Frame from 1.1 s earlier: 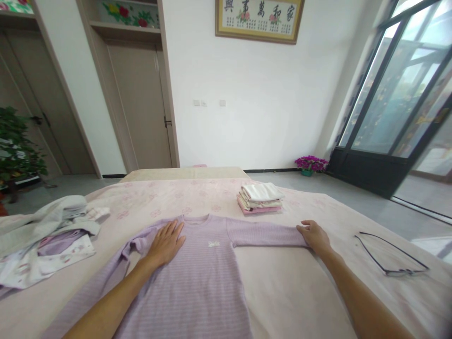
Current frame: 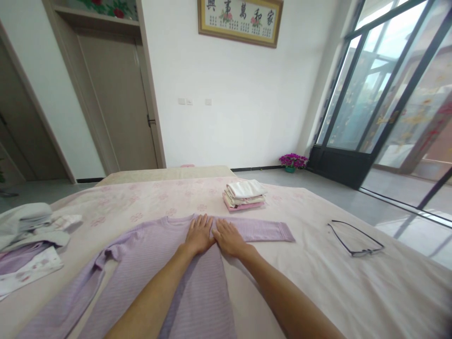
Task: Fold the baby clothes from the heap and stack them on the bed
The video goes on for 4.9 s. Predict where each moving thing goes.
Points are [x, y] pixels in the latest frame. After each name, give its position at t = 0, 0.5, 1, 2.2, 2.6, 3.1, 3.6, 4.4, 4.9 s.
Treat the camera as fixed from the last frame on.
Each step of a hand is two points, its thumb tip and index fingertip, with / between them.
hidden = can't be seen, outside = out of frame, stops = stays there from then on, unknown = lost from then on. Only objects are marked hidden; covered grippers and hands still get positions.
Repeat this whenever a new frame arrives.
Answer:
lilac long-sleeved baby shirt: [185, 278] [185, 278] [185, 278] [185, 278] [185, 278] [185, 278] [185, 278] [169, 279] [173, 277]
right hand: [217, 236]/[214, 229] [268, 227]/[270, 218] [264, 234]/[263, 222] [257, 228]/[255, 221] [219, 246]/[214, 238] [221, 246]/[214, 241] [218, 247]/[213, 239] [216, 245]/[214, 235] [216, 245]/[214, 233]

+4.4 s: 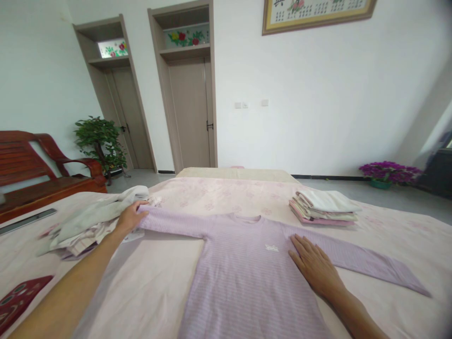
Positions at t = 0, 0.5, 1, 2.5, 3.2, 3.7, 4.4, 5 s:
left hand: [147, 211]/[147, 204] [200, 226]/[205, 220] [194, 228]/[195, 218] [214, 332]/[213, 338] [234, 233]/[231, 218] [185, 226]/[186, 217] [189, 223]/[186, 217] unknown
right hand: [295, 258]/[289, 246] [295, 258]/[289, 244] [294, 255]/[293, 239] outside [263, 235]/[267, 222] [263, 235]/[267, 222] [263, 235]/[267, 222] [310, 244]/[308, 231]

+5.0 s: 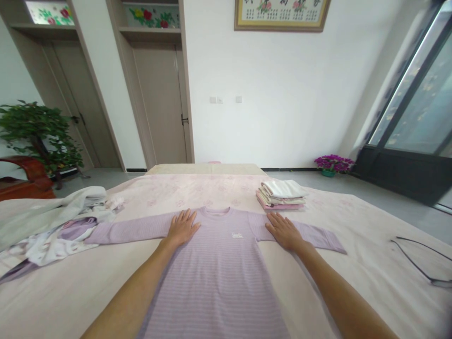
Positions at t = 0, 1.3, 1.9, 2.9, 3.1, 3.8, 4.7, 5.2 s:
lilac long-sleeved baby shirt: [214, 262] [214, 262] [214, 262] [213, 259] [213, 261] [213, 264] [222, 264] [228, 262]
right hand: [269, 227]/[268, 215] [241, 267]/[239, 244] [216, 266]/[217, 244] unknown

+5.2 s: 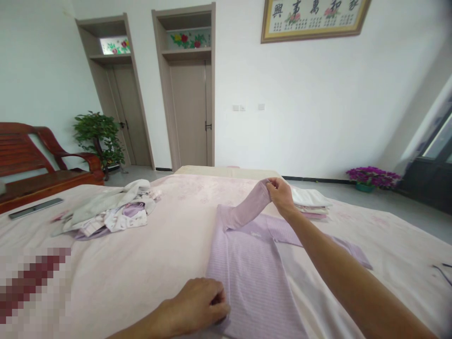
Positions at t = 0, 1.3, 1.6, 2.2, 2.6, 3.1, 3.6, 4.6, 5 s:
left hand: [224, 303]/[220, 308] [221, 234]/[224, 227] [218, 219]/[220, 211] [218, 213]/[219, 209] [219, 211]/[218, 209] [219, 212]/[218, 209] [218, 213]/[218, 209] [230, 229]/[227, 218] [224, 272]/[226, 249]
right hand: [268, 183]/[265, 181] [251, 216]/[247, 213] [234, 259]/[228, 260] [224, 289]/[220, 287] [220, 293]/[219, 292] [214, 298]/[214, 296] [211, 303]/[217, 305] [233, 277]/[229, 265] [229, 296]/[227, 299]

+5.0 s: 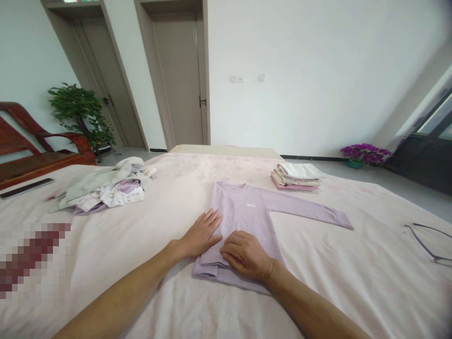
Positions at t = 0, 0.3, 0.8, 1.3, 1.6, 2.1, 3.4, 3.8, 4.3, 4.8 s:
left hand: [221, 236]/[223, 217] [215, 245]/[221, 225] unknown
right hand: [225, 254]/[224, 256] [223, 264]/[221, 264] [214, 281]/[209, 273] [215, 272]/[214, 277] [220, 267]/[214, 271] [232, 269]/[224, 262] [228, 261]/[224, 263] [230, 253]/[227, 258] [227, 262]/[224, 265] [228, 265]/[226, 266]

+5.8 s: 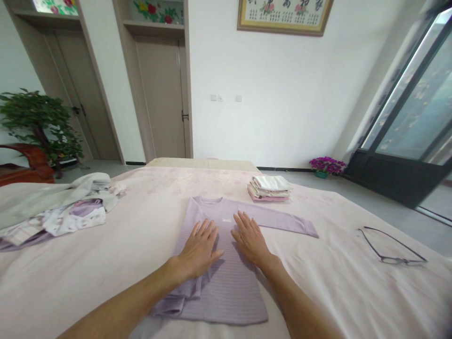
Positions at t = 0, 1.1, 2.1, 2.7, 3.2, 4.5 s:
lilac long-sleeved baby shirt: [215, 250] [216, 249] [212, 246] [201, 247] [199, 248] [201, 251]
left hand: [221, 251]/[218, 229] [221, 263]/[219, 239] [248, 289]/[269, 284] [224, 290]/[230, 289] [210, 307]/[213, 301] [193, 253]/[195, 248]
right hand: [234, 231]/[233, 219] [309, 222]/[310, 217] [257, 178]/[256, 174] [211, 170]/[212, 167] [218, 176]/[218, 172] [244, 258]/[240, 244]

